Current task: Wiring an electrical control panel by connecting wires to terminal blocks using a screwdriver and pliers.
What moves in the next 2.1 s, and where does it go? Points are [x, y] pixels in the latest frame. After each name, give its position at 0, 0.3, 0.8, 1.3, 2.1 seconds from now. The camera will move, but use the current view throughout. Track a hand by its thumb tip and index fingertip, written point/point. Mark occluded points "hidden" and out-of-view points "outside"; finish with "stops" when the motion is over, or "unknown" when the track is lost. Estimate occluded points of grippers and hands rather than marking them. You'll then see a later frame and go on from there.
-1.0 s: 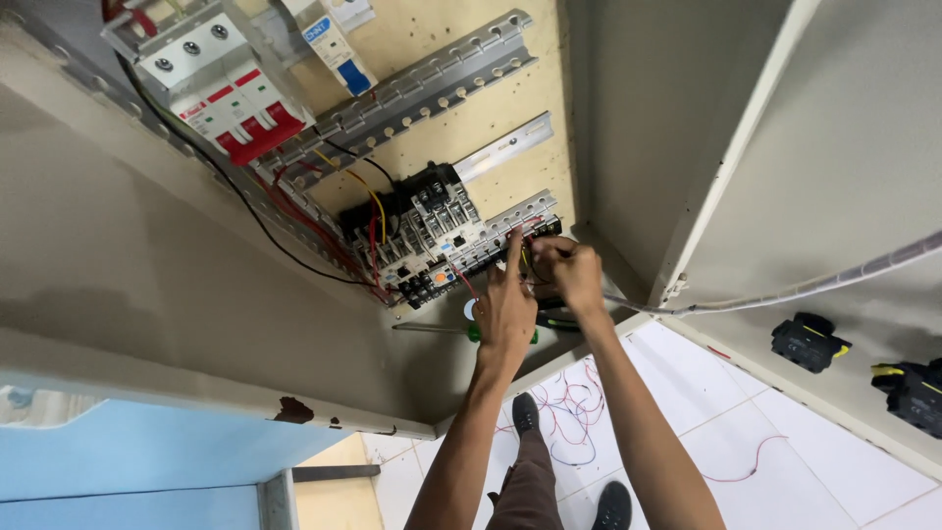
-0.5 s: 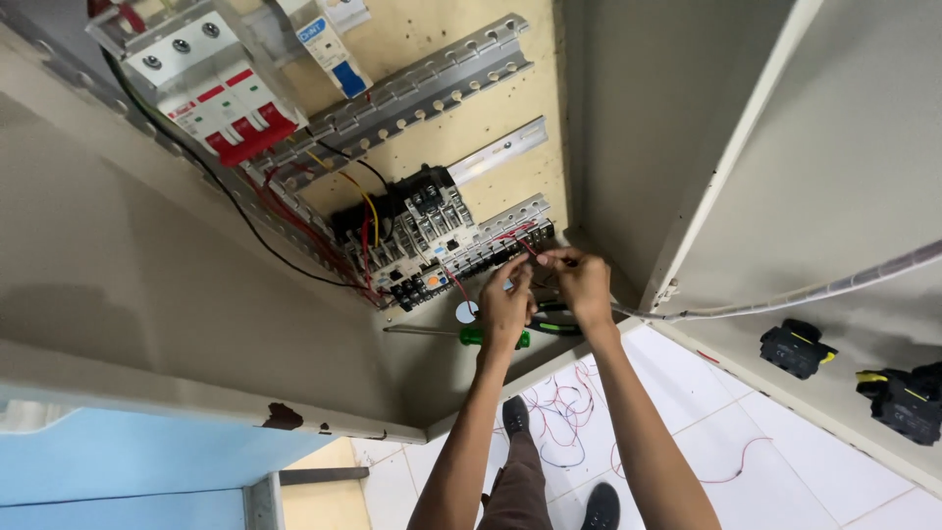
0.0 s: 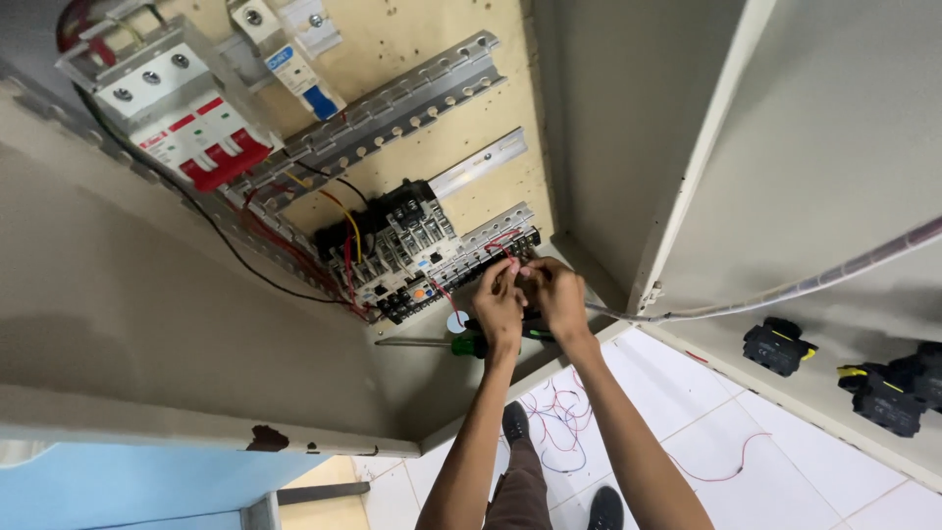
right hand: [528, 267]/[526, 267] [533, 272]/[526, 277] [534, 273]/[532, 277] [537, 298]/[532, 298] [533, 324]/[531, 306]

